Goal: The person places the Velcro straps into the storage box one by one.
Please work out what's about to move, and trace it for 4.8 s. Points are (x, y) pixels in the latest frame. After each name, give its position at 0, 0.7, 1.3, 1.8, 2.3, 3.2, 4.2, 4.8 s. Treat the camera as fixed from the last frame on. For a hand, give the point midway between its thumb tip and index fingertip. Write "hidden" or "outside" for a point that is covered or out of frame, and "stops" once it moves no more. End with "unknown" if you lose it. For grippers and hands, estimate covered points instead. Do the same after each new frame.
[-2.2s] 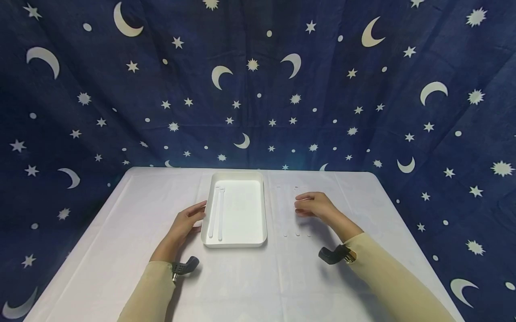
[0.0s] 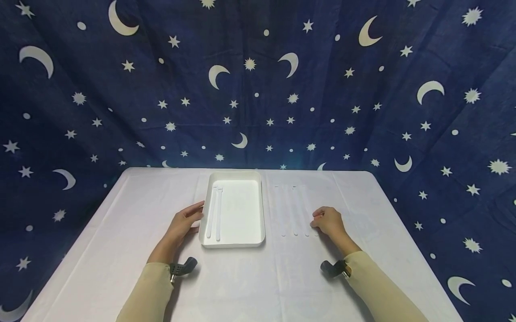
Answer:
white Velcro strap: (310, 211) (308, 211) (309, 209) (309, 204) (310, 198) (301, 184) (276, 181) (260, 186)
right hand: (316, 223) (315, 220) (314, 218) (315, 210) (315, 206) (305, 195) (280, 195) (264, 199)

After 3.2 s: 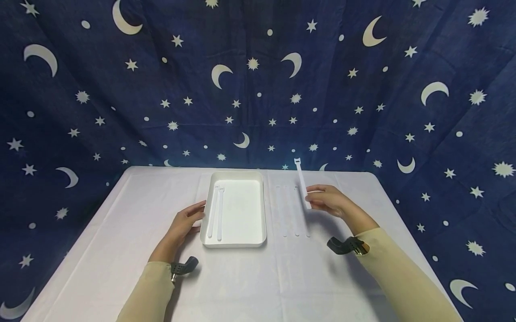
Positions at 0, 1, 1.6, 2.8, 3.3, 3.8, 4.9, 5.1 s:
white Velcro strap: (303, 184) (278, 181) (262, 186) (238, 198) (234, 205) (230, 210) (228, 214) (228, 214)
right hand: (307, 196) (282, 195) (266, 199) (241, 210) (236, 217) (232, 220) (231, 226) (231, 226)

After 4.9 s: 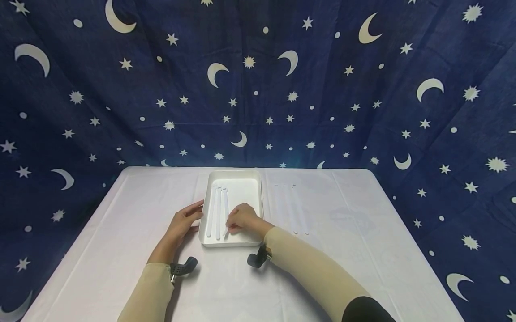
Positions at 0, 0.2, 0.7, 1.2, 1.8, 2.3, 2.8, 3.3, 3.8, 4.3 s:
right hand: (229, 225) (229, 225) (234, 221) (263, 199) (298, 203) (307, 214) (307, 219) (307, 220) (305, 219) (304, 217)

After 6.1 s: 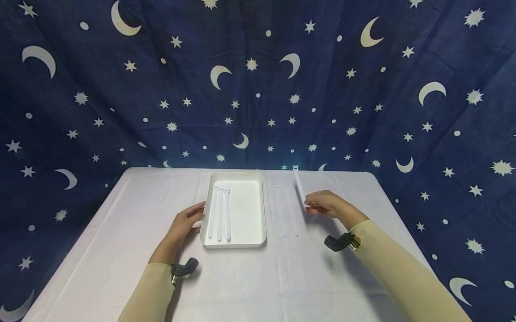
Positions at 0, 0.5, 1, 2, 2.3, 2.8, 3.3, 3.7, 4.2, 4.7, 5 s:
white Velcro strap: (301, 188) (298, 185) (292, 186) (273, 186) (265, 188) (253, 194) (244, 201) (239, 205) (235, 211) stops
right hand: (307, 203) (303, 200) (297, 199) (277, 201) (270, 203) (258, 208) (247, 215) (242, 219) (238, 223) stops

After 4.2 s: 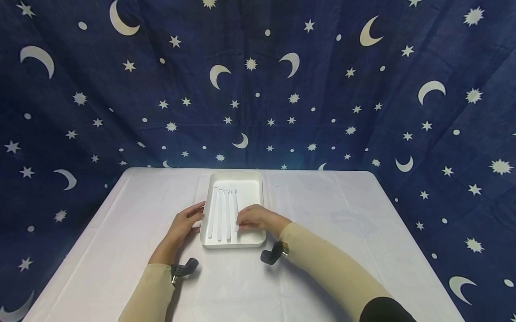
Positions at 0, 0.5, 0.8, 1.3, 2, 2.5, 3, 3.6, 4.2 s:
right hand: (238, 223) (237, 225) (236, 225) (247, 217) (298, 215) (298, 222) stops

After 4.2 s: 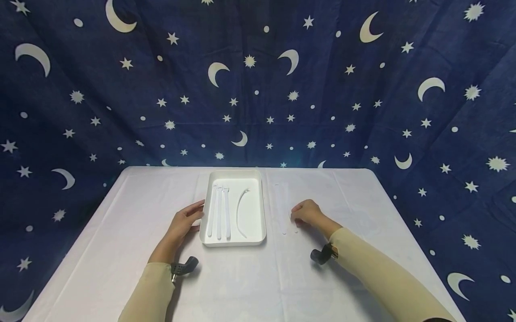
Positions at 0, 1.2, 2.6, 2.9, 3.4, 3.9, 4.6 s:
white Velcro strap: (289, 207) (290, 200) (266, 206) (258, 205) (244, 206) (236, 211) (236, 213)
right hand: (295, 218) (294, 207) (270, 211) (262, 212) (247, 214) (238, 219) (237, 220)

